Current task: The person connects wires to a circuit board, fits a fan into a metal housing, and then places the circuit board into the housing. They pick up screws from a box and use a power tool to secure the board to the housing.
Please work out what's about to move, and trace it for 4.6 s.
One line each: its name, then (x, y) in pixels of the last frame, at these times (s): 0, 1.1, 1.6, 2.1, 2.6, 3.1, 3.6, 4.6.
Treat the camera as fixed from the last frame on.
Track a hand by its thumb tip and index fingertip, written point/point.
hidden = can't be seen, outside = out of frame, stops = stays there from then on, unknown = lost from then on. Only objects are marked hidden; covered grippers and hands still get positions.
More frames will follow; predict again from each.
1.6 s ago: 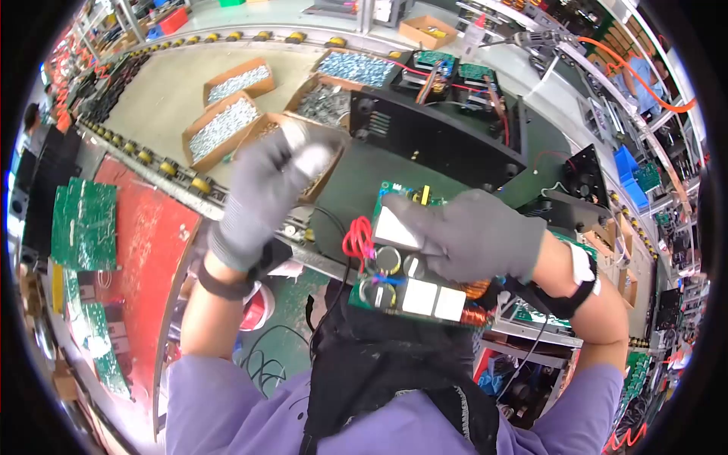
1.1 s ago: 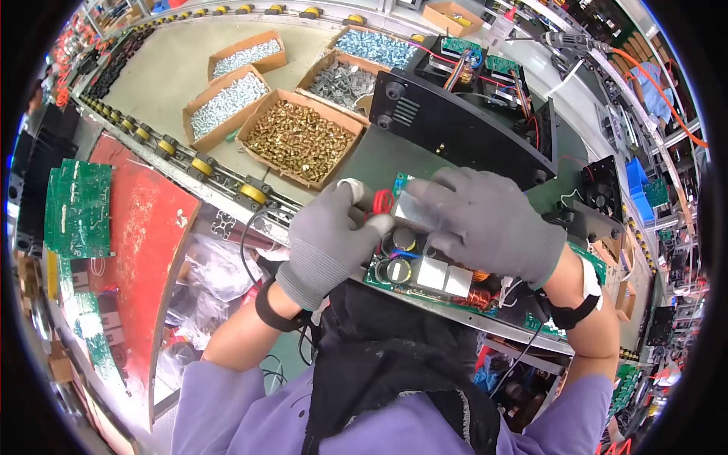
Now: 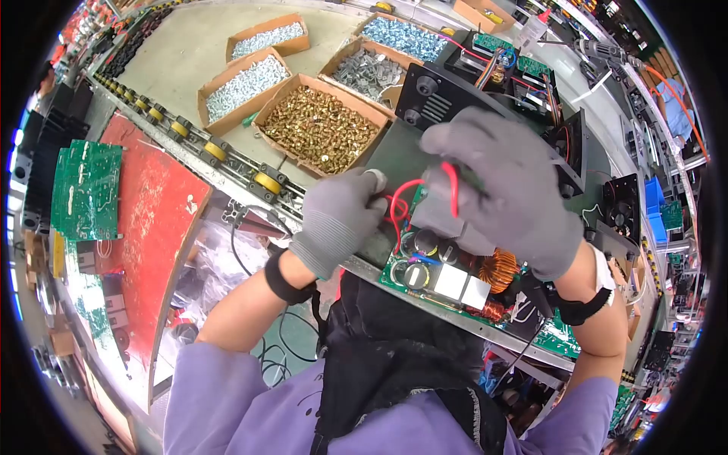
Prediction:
green circuit board with red wires: (457, 257) (458, 265) (472, 253) (471, 246) (497, 242) (488, 224) (534, 252) (542, 257)
left hand: (388, 209)/(378, 200) (416, 247)/(408, 225) (325, 203)/(324, 182) (290, 188)/(302, 142) (460, 227)/(462, 192) (445, 211)/(432, 188) (503, 222)/(487, 201) (434, 207)/(436, 196)
right hand: (440, 174)/(445, 143) (425, 243)/(434, 201) (452, 260)/(456, 195) (478, 251)/(495, 211) (555, 281)/(564, 238) (608, 302)/(631, 276) (582, 401)/(590, 409) (570, 427)/(572, 430)

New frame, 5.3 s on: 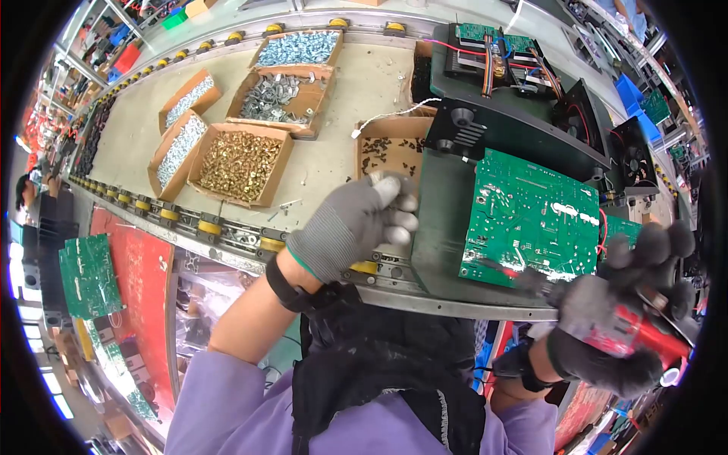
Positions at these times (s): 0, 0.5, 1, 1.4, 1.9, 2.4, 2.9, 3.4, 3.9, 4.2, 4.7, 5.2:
red pneumatic screwdriver: (620, 326) (536, 275) (599, 274) (628, 309) (624, 261) (629, 289) (577, 326) (529, 334) (510, 327) (499, 325) (493, 312) (481, 308)
left hand: (388, 177)/(407, 186) (407, 184)/(424, 225) (433, 181)/(439, 200) (446, 184)/(464, 171) (280, 98)/(280, 94) (298, 91)/(297, 89) (434, 274)/(444, 269) (452, 268)/(459, 267) (458, 284)/(453, 282) (469, 292)/(464, 293) stops
right hand: (648, 389)/(688, 277) (579, 343)/(615, 237) (645, 332)/(650, 260) (656, 361)/(667, 296) (676, 310)/(677, 243) (660, 347)/(674, 275) (608, 365)/(630, 289) (525, 351)/(565, 251) (509, 341)/(535, 244) (502, 349)/(521, 260) (497, 328)/(510, 230) (489, 330)/(495, 239)

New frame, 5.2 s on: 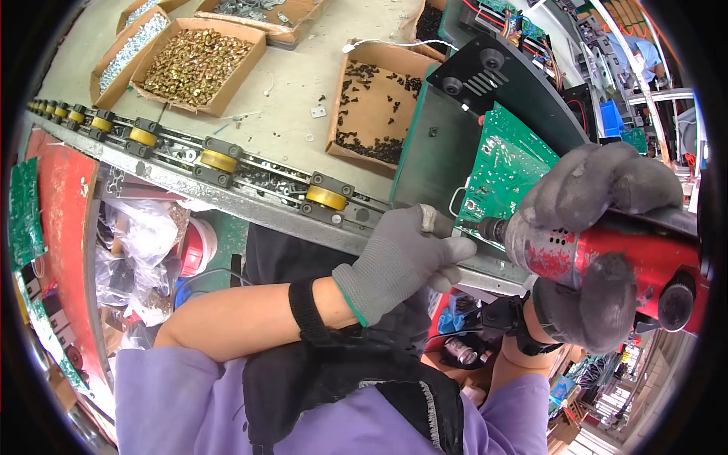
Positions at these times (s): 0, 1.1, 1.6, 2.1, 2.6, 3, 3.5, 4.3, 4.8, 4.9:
red pneumatic screwdriver: (594, 256) (636, 271) (608, 278) (586, 264) (626, 303) (636, 330) (635, 297) (627, 274) (634, 325) (638, 347)
small black screw: (432, 132) (432, 132) (432, 132) (432, 132) hidden hidden hidden (486, 159) (557, 209) (578, 245)
left hand: (467, 243)/(456, 253) (431, 240)/(444, 215) (419, 220)/(445, 206) (419, 212)/(451, 196) (436, 129)/(435, 112) (442, 119)/(441, 109) (457, 128)/(460, 157) (295, 2)/(292, 4) (272, 1)/outside outside
right hand: (591, 287)/(631, 171) (613, 271)/(637, 207) (577, 255)/(612, 204) (541, 237)/(583, 201) (634, 313)/(650, 245) (636, 367)/(676, 297) (664, 335)/(657, 256) (669, 315)/(655, 260) (646, 371)/(670, 307) (642, 387)/(668, 328)

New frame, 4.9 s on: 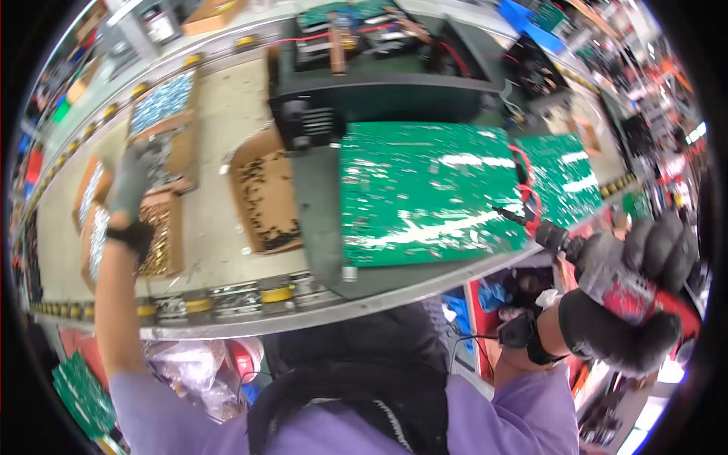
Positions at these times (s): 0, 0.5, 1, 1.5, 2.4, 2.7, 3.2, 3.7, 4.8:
red pneumatic screwdriver: (631, 296) (630, 268) (621, 248) (612, 246) (610, 240) stops
left hand: (151, 154)/(156, 145) (432, 318)/(439, 318) (514, 260)/(518, 266) (515, 259)/(519, 261) (519, 264)/(522, 264) (517, 264)/(520, 262) (521, 263)/(523, 260) (523, 259)/(527, 263) (529, 255)/(529, 266)
right hand: (658, 344)/(672, 245) (648, 268)/(651, 216) (631, 250)/(622, 203) (619, 246)/(607, 197) (618, 246)/(621, 181) (619, 241)/(620, 176) (620, 237)/(617, 172) (619, 233)/(614, 170) (616, 237)/(618, 181)

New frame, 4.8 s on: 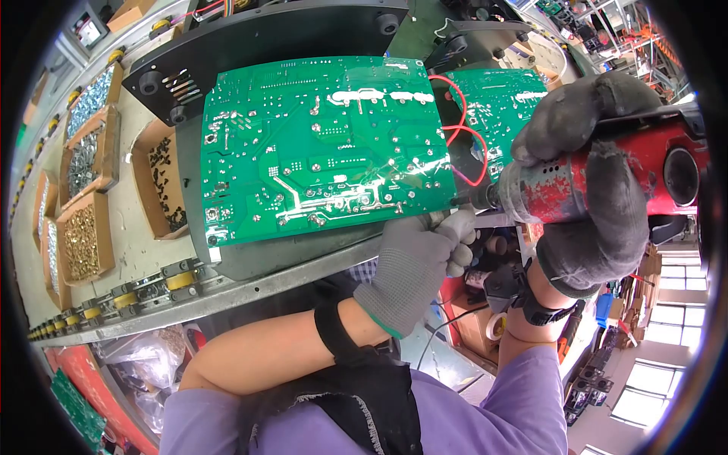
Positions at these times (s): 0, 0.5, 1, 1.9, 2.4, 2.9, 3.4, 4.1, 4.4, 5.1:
red pneumatic screwdriver: (589, 184) (634, 260) (534, 302) hidden hidden hidden (205, 383) (564, 347) (618, 343) (574, 202)
left hand: (467, 215)/(470, 231) (347, 332)/(361, 305) (168, 184)/(167, 172) (106, 186)/(157, 180) (126, 167)/(163, 181) (118, 171)/(151, 172) (104, 193)/(149, 202) (87, 148)/(88, 144) (58, 165)/(71, 140) (375, 307)/(385, 299)
right hand: (606, 179)/(595, 79) (667, 298)/(686, 200) (602, 360)/(637, 223) unknown

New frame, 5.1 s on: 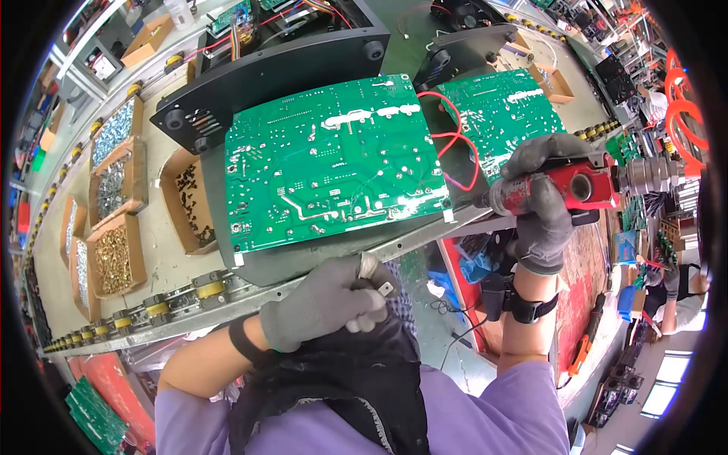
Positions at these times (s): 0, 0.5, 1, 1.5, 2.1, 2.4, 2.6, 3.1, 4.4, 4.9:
red pneumatic screwdriver: (554, 189) (529, 222) (461, 272) (311, 327) (191, 340) (242, 329) (271, 329) (294, 382) (301, 346) (224, 349)
small metal bracket: (386, 289) (399, 276) (370, 276) (307, 283) (312, 274) (331, 269) (337, 269) hidden (338, 267) (348, 268)
left hand: (381, 302)/(391, 295) (401, 289)/(407, 261) (375, 287)/(377, 271) (310, 293)/(318, 270) (310, 281)/(320, 268) (334, 278)/(340, 261) (340, 280)/(339, 258) (325, 297)/(335, 274) (342, 282)/(347, 266) (350, 272)/(354, 259)
right hand: (536, 180)/(555, 139) (511, 222)/(540, 162) (525, 326)/(554, 199) (363, 402)/(269, 281) (217, 375)/(121, 277) (275, 382)/(166, 261) (310, 393)/(184, 256) (342, 440)/(170, 359) (352, 405)/(194, 262) (283, 391)/(127, 308)

